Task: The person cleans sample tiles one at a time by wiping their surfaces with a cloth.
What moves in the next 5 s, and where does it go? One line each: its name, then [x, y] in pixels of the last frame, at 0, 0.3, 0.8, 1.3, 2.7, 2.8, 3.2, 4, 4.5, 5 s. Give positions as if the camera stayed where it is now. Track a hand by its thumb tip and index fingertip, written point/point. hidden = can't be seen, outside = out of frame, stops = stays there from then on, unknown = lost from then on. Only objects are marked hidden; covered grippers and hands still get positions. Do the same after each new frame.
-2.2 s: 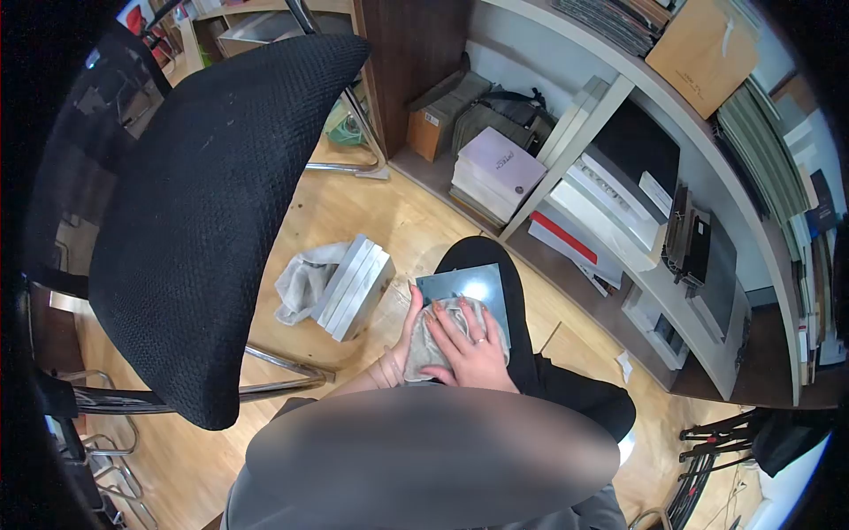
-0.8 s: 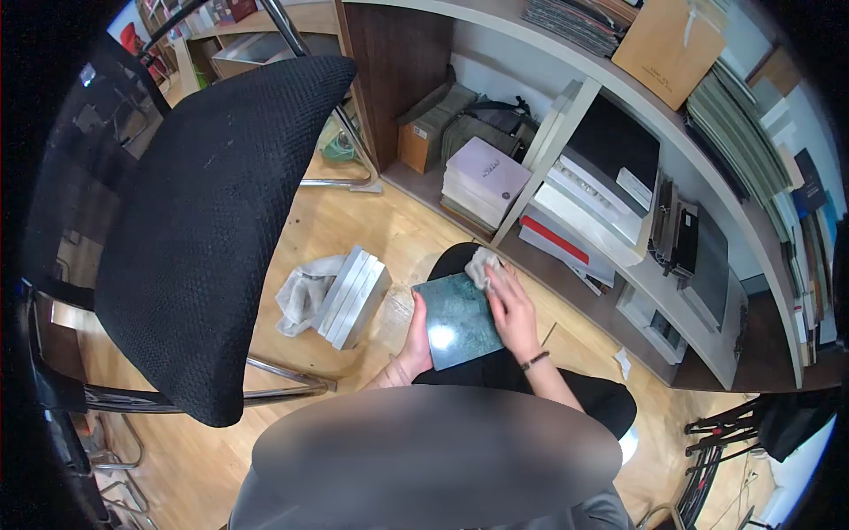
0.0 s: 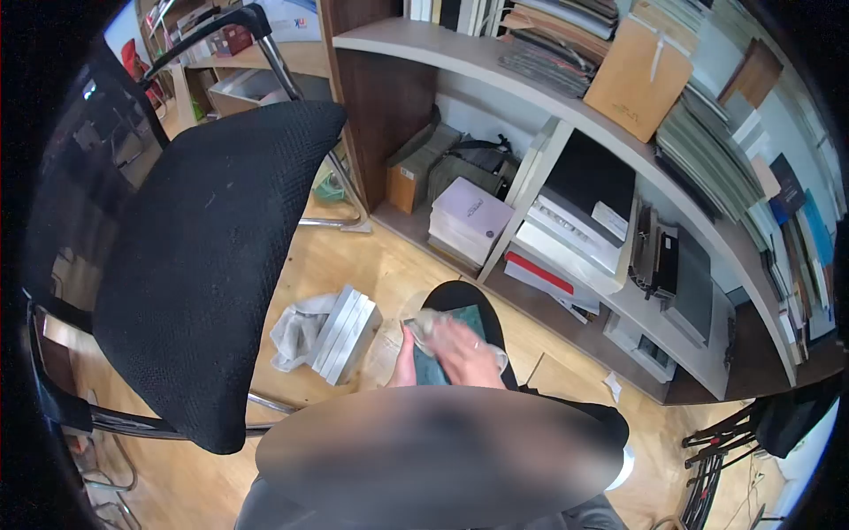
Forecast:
green marble tile: [446, 348] [444, 356] [452, 346] [449, 350] [458, 371] [479, 380] [548, 416] [572, 424] [599, 416] [572, 395]
beige-gray cleaning cloth: [444, 337] [440, 313] [435, 353] [438, 314] [561, 359] [557, 352] [607, 405] [643, 391] [625, 408] [600, 429]
left hand: [403, 324]/[443, 324] [406, 326]/[443, 327] [405, 324]/[444, 325] [400, 326]/[438, 322] [439, 360]/[461, 355] [456, 375]/[480, 368] [537, 418]/[561, 405] [553, 441]/[576, 386] [571, 416]/[566, 360] [520, 367]/[571, 366]
right hand: [443, 359]/[428, 338] [445, 340]/[434, 316] [442, 380]/[426, 355] [438, 352]/[428, 319] [569, 361]/[576, 325] [574, 359]/[583, 323] [607, 448]/[609, 419] [668, 387]/[664, 363] [594, 444]/[611, 417] [563, 453]/[552, 447]

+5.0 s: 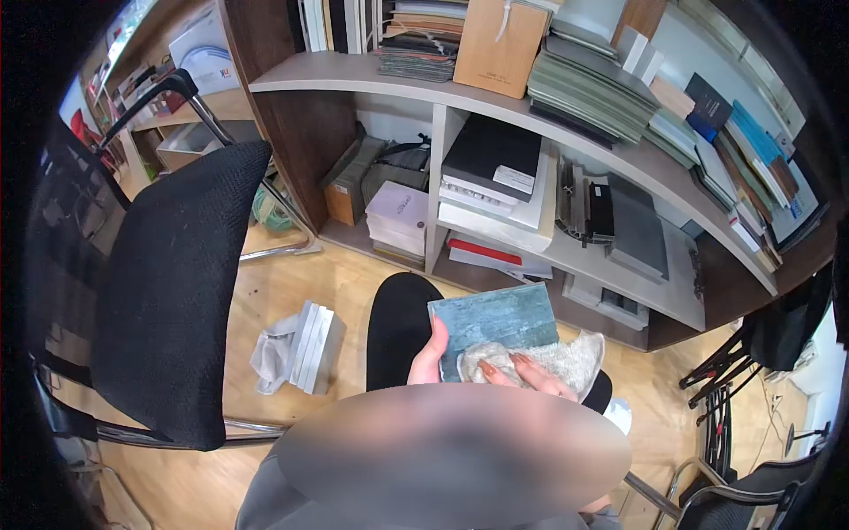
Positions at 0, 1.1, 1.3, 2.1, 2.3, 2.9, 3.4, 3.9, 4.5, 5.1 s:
green marble tile: [496, 341] [458, 318] [452, 345] [432, 318] [439, 312] [451, 330] [465, 327] [467, 310] [545, 362] [474, 379]
beige-gray cleaning cloth: [533, 368] [439, 334] [477, 285] [491, 317] [421, 365] [542, 319] [459, 307] [486, 332] [542, 349] [603, 366]
left hand: [431, 320]/[493, 316] [405, 338]/[451, 306] [419, 357]/[458, 316] [347, 317]/[429, 289] [358, 316]/[443, 310] [374, 316]/[448, 299] [388, 330]/[448, 308] [442, 364]/[460, 293] [525, 442]/[556, 334] [436, 354]/[482, 351]
right hand: [505, 399]/[483, 391] [467, 373]/[429, 343] [498, 327]/[473, 282] [513, 327]/[505, 293] [459, 387]/[429, 367] [552, 346]/[582, 296] [477, 346]/[463, 312] [494, 367]/[502, 326] [556, 393]/[549, 355] [589, 373]/[605, 324]

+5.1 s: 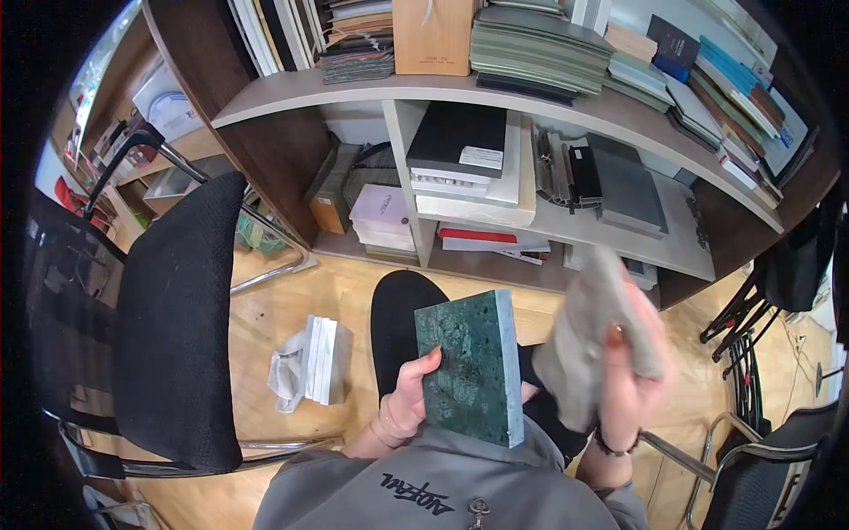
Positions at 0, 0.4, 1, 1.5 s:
green marble tile: [470, 368] [490, 384] [458, 332] [502, 318]
beige-gray cleaning cloth: [592, 339] [570, 363] [540, 427] [597, 413]
left hand: [426, 348]/[473, 338] [455, 366]/[484, 343] [425, 335]/[451, 308] [475, 314]/[497, 297]
right hand: [577, 348]/[588, 293] [580, 404]/[575, 355] [568, 436]/[558, 402] [621, 400]/[612, 386]

